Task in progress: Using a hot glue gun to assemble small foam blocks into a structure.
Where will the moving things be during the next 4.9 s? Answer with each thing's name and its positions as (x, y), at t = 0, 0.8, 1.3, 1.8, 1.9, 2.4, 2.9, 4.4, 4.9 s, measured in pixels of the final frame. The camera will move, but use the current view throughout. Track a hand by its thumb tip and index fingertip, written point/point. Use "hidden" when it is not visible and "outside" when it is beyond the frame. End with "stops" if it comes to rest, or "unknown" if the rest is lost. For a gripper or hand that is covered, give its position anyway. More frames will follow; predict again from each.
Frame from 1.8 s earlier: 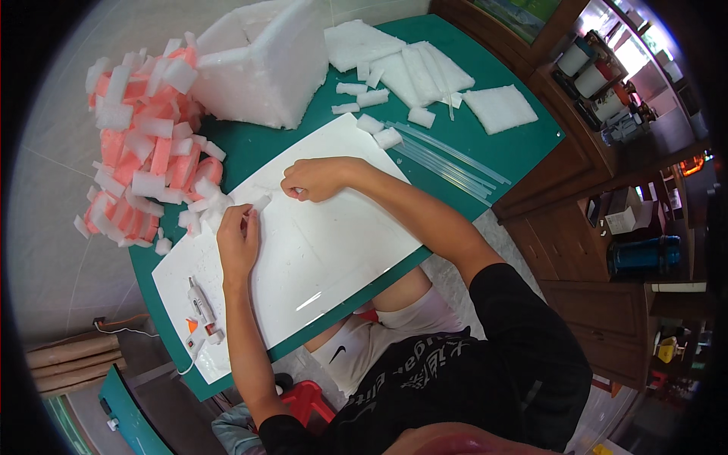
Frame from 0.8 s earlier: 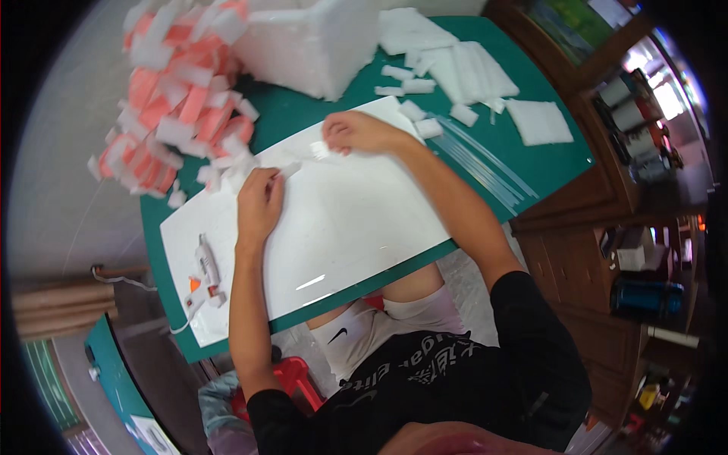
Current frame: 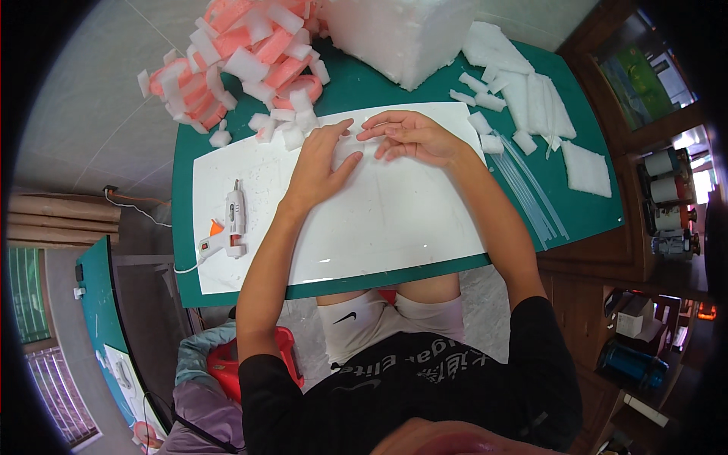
small white foam block: (355, 146) (349, 152) (345, 156) (358, 145) (347, 144) hidden hidden (347, 156) (347, 156)
left hand: (359, 157)/(352, 125) (371, 175)/(373, 169) (358, 157)/(358, 150) (361, 151)/(359, 141) (359, 153)/(356, 142) (376, 154)/(374, 146) (366, 145)/(362, 142) (360, 144)/(360, 139) (356, 138)/(354, 131)
right hand: (386, 128)/(365, 126) (397, 109)/(389, 105) (379, 130)/(380, 133) (376, 137)/(371, 135) (371, 138)/(366, 132) (381, 139)/(379, 124) (388, 121)/(382, 112) (383, 125)/(376, 125) (383, 126)/(376, 125)

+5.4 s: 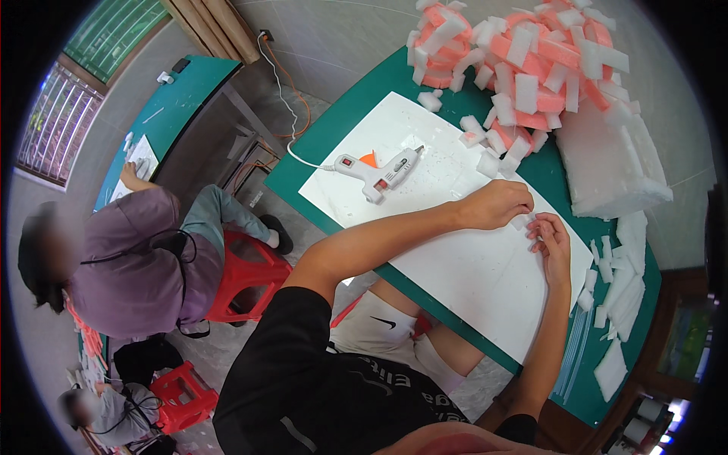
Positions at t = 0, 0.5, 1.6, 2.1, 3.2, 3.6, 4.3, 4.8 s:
left hand: (526, 212)/(526, 210) (527, 209)/(530, 206) (529, 213)/(518, 205) (527, 215)/(523, 206) (515, 209)/(518, 206) (511, 208)/(512, 205) (511, 217)/(522, 215) (508, 218)/(512, 216)
right hand: (542, 222)/(536, 215) (542, 222)/(535, 215) (547, 219)/(534, 217) (548, 218)/(534, 216) (536, 219)/(525, 215) (528, 219)/(521, 214) stops

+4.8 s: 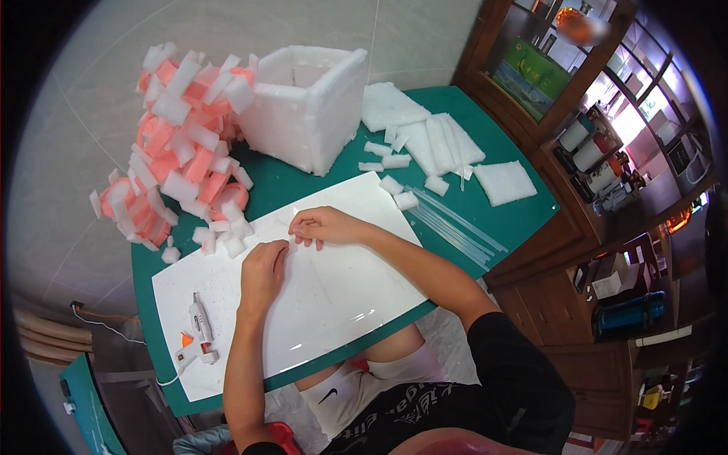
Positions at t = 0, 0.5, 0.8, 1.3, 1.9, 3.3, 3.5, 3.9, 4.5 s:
left hand: (284, 252)/(284, 247) (286, 251)/(279, 247) (288, 250)/(280, 246) (267, 235)/(265, 227) (275, 238)/(274, 232) (270, 245)/(271, 238) stops

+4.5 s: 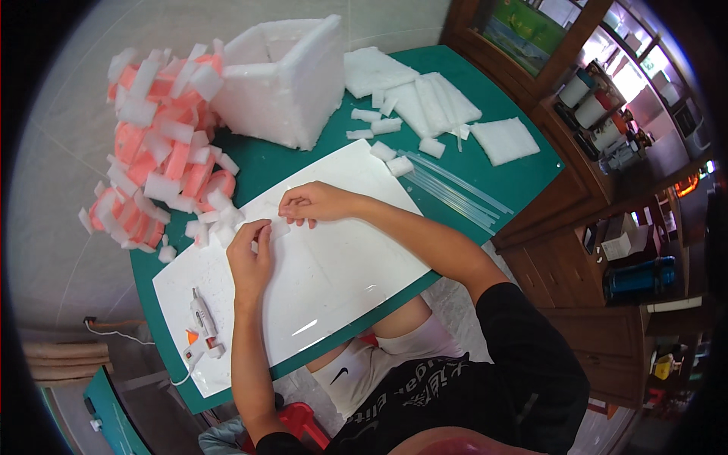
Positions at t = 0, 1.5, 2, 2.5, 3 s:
left hand: (267, 228)/(267, 222) (293, 241)/(292, 227) (292, 231)/(291, 221) (178, 244)/(179, 244) (124, 400)/(115, 401)
right hand: (286, 213)/(285, 218) (301, 227)/(298, 228) (303, 211)/(303, 215) (301, 197)/(306, 202) (310, 184)/(314, 190)

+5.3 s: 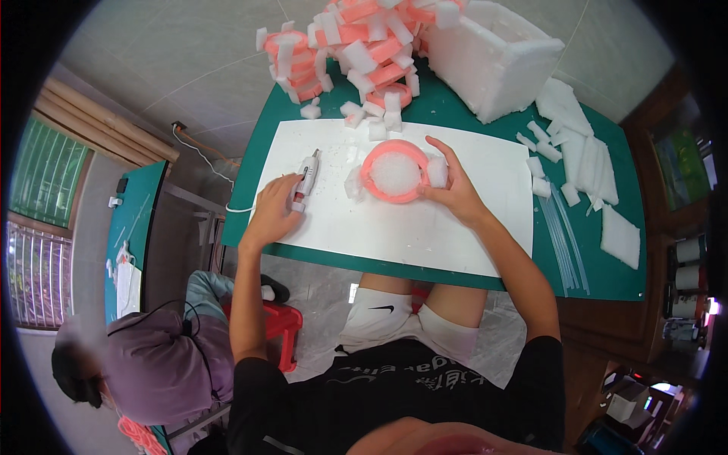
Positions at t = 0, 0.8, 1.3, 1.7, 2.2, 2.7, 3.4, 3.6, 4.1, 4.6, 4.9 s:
white hot glue gun: (304, 184) (293, 180) (332, 186) (333, 186) (310, 184) (297, 186) (311, 193) stops
pink foam ring with white disc and tabs: (395, 172) (402, 167) (400, 173) (400, 172) (396, 171) (404, 159) (410, 152) (410, 151) (411, 148) (411, 145) (398, 143)
left hand: (292, 209)/(297, 176) (288, 196)/(289, 182) (331, 202)/(322, 196) (330, 203)/(327, 192) (310, 200)/(308, 182) (291, 201)/(284, 180) (370, 228)/(363, 207) (407, 201)/(397, 178) (410, 182)/(400, 161) (409, 174)/(398, 155) (394, 170)/(385, 154)
right hand: (420, 190)/(429, 138) (423, 186)/(434, 136) (417, 190)/(427, 143) (418, 190)/(426, 144) (420, 191)/(424, 147) (429, 181)/(436, 138) (436, 173)/(445, 132) (436, 174)/(447, 131) (434, 177)/(444, 131) (429, 179)/(442, 133) (429, 188)/(446, 130)

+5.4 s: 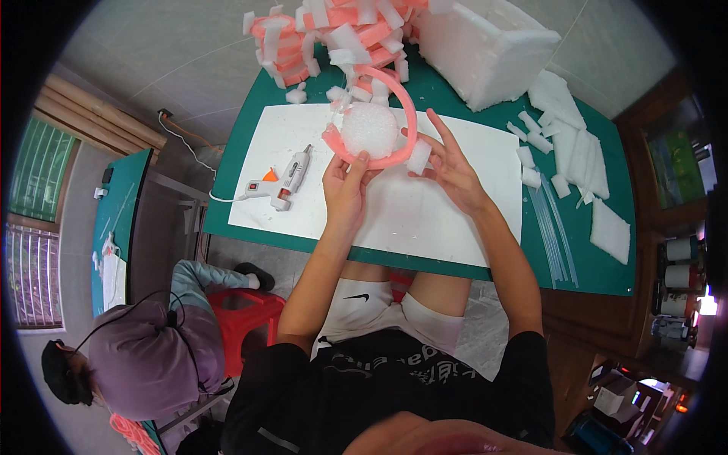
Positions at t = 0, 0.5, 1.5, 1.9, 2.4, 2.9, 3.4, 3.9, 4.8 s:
pink foam ring with white disc and tabs: (371, 125) (387, 148) (396, 158) (398, 162) (403, 157) (402, 168) (400, 170) (401, 174) (417, 179)
left hand: (362, 153)/(362, 140) (372, 169)/(350, 138) (380, 175)/(366, 134) (382, 177)/(372, 135) (384, 170)/(374, 126) (382, 180)/(382, 136) (376, 161)/(381, 145) (385, 161)/(390, 152) (401, 174)/(406, 157)
right hand: (435, 158)/(428, 112) (430, 165)/(431, 112) (425, 163)/(419, 125) (425, 161)/(418, 128) (431, 157)/(437, 115) (431, 174)/(420, 124) (426, 183)/(409, 138) (421, 188)/(412, 143) (435, 165)/(428, 156)

